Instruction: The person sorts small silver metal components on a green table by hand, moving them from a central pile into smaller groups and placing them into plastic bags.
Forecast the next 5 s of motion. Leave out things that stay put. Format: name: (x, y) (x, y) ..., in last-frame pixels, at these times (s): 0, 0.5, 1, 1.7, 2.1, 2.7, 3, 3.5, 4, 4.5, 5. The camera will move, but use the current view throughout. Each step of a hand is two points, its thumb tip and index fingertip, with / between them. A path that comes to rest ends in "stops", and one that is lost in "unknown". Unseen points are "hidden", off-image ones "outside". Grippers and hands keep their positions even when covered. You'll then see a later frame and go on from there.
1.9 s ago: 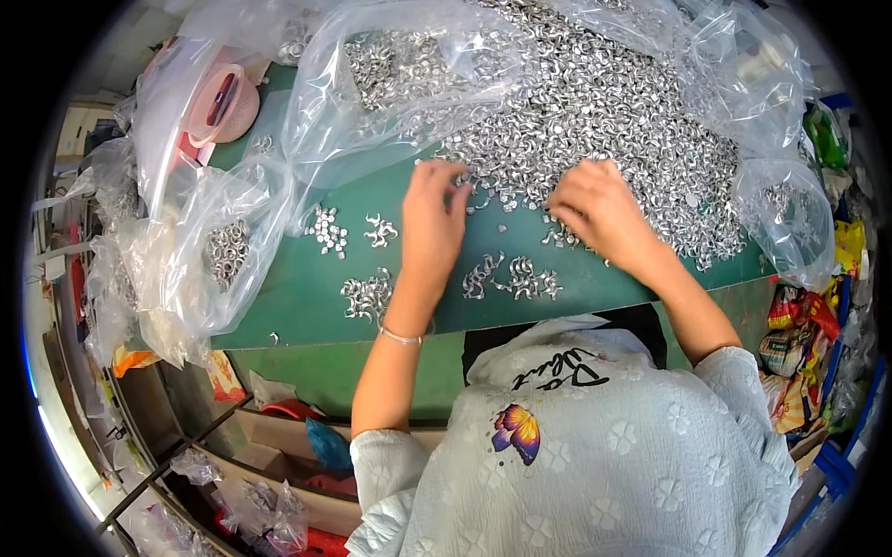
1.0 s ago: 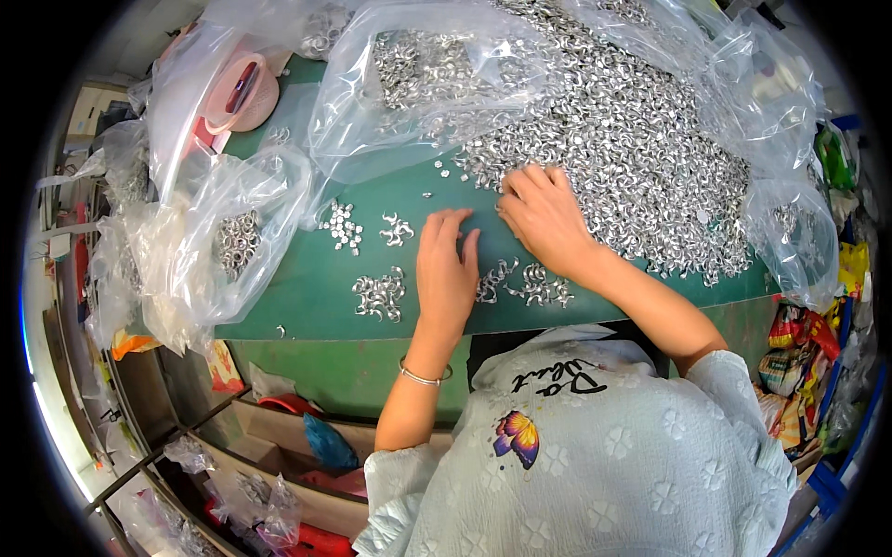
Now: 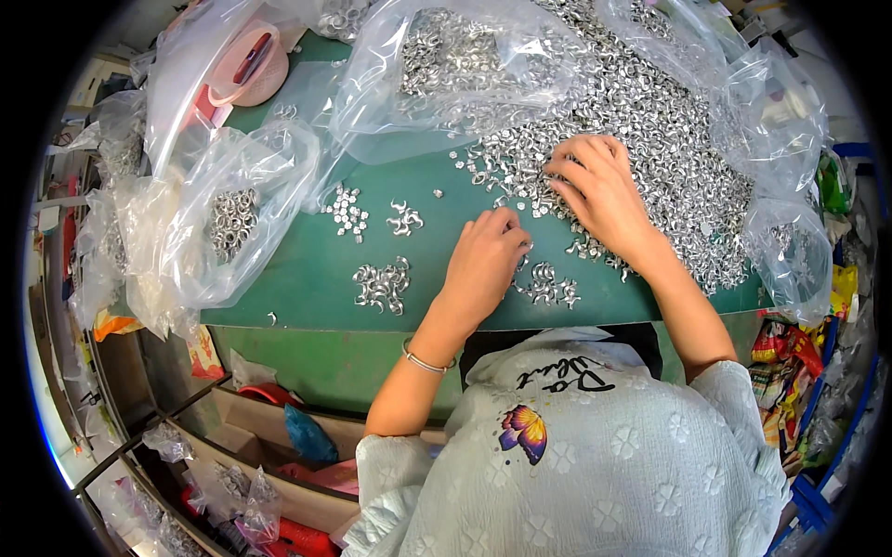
left hand: (521, 251)/(526, 239) (481, 231)/(475, 223) (474, 241)/(469, 222) (417, 217)/(414, 205) (492, 233)/(489, 218) (482, 193)/(477, 180) (480, 196)/(477, 191) (497, 239)/(502, 226) (481, 202)/(486, 186) (492, 214)/(490, 209) (635, 288)/(647, 278)
right hand: (552, 186)/(552, 174) (539, 184)/(532, 168) (513, 198)/(506, 187) (512, 229)/(511, 223) (499, 192)/(502, 186) (503, 196)/(507, 185) (500, 189)/(501, 183) (527, 193)/(523, 182) (522, 194)/(518, 184) (571, 197)/(545, 182) (656, 279)/(644, 282)

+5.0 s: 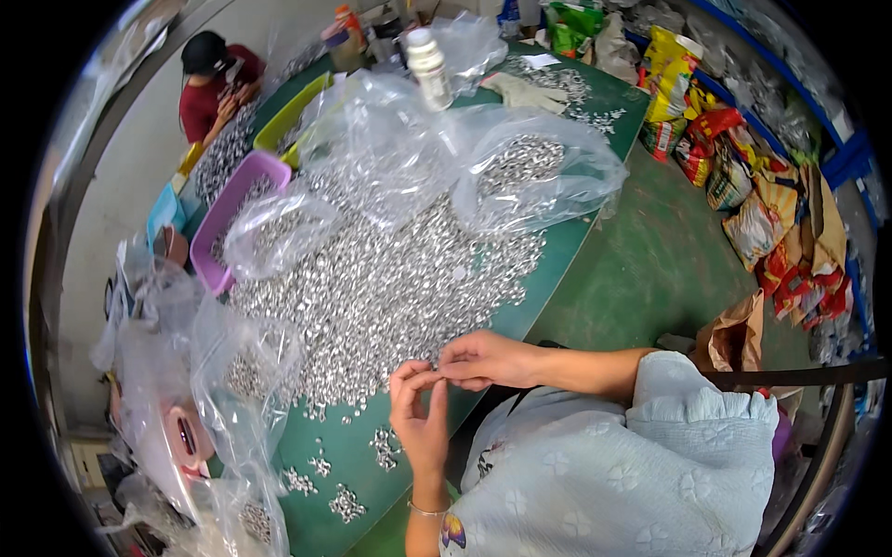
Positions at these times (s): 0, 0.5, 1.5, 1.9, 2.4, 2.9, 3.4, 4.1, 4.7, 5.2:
left hand: (444, 384)/(438, 374) (450, 351)/(438, 318) outside/(591, 407) outside/(594, 450) outside/(467, 485) (331, 457)/(318, 439) (373, 442)/(358, 428) (377, 456)/(362, 442) (376, 471)/(365, 463) (346, 446)/(324, 438)
right hand: (441, 370)/(440, 378) (608, 156)/(609, 160) (637, 151)/(645, 137) (599, 161)/(613, 129) (453, 258)/(444, 219) (387, 402)/(374, 406) (382, 404)/(368, 401) (352, 431)/(349, 427) (341, 421)/(321, 416) (348, 404)/(330, 399)

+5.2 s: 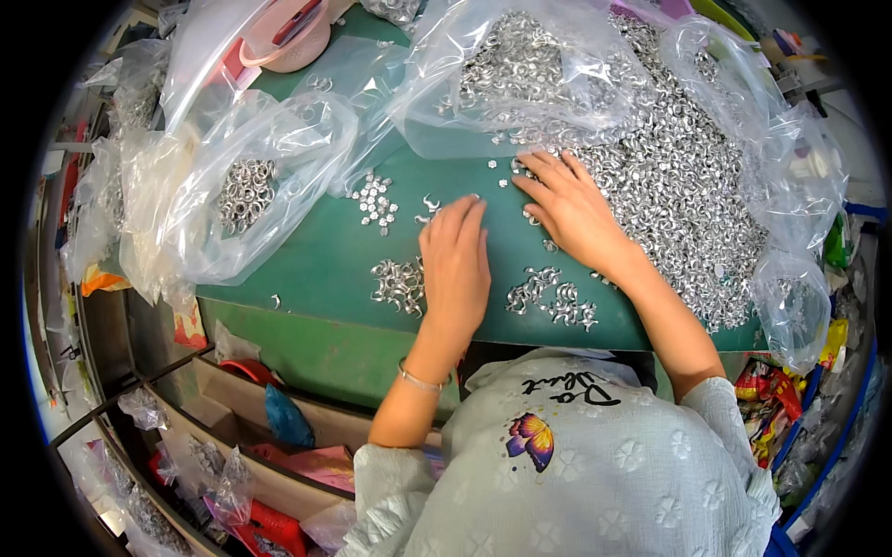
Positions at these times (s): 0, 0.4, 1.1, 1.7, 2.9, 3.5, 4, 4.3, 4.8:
small curved silver metal piece: (276, 301) (276, 301) (276, 301) hidden hidden (372, 267) (371, 272) (373, 272) (381, 265)
left hand: (480, 232)/(480, 201) (498, 198)/(504, 172) (378, 262)/(381, 247) (279, 273)/(262, 269) (398, 307)/(401, 289) (374, 274)/(372, 263) (379, 280)/(374, 268) (380, 280)/(374, 269) (388, 270)/(383, 261)
right hand: (533, 205)/(525, 181) (547, 224)/(548, 213) (535, 251)/(527, 239) (552, 249)/(548, 240) (587, 261)/(580, 251) (582, 279)/(575, 267) (589, 270)/(581, 259) stops

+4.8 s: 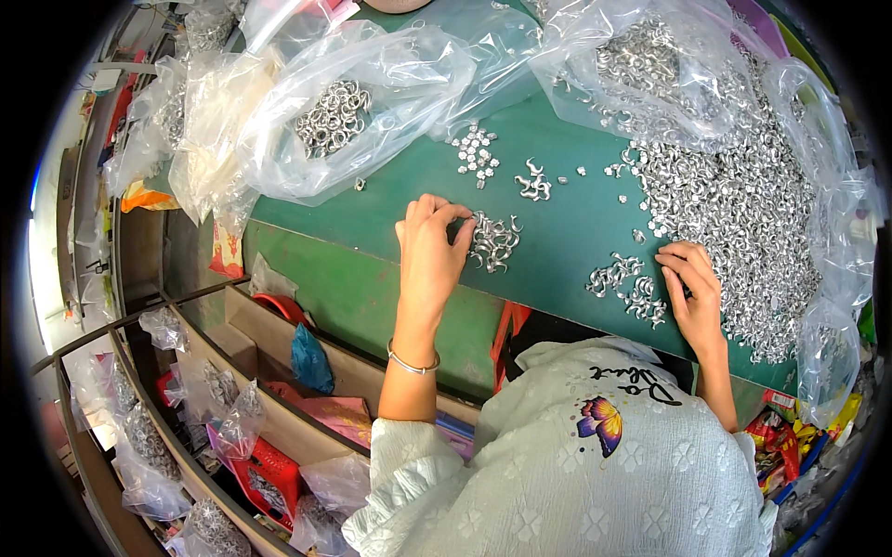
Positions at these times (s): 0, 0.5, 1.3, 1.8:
left hand: (470, 226)/(467, 216) (454, 215)/(452, 207) stops
right hand: (666, 270)/(662, 259) (665, 269)/(664, 258) (652, 271)/(653, 258) (629, 272)/(629, 257)

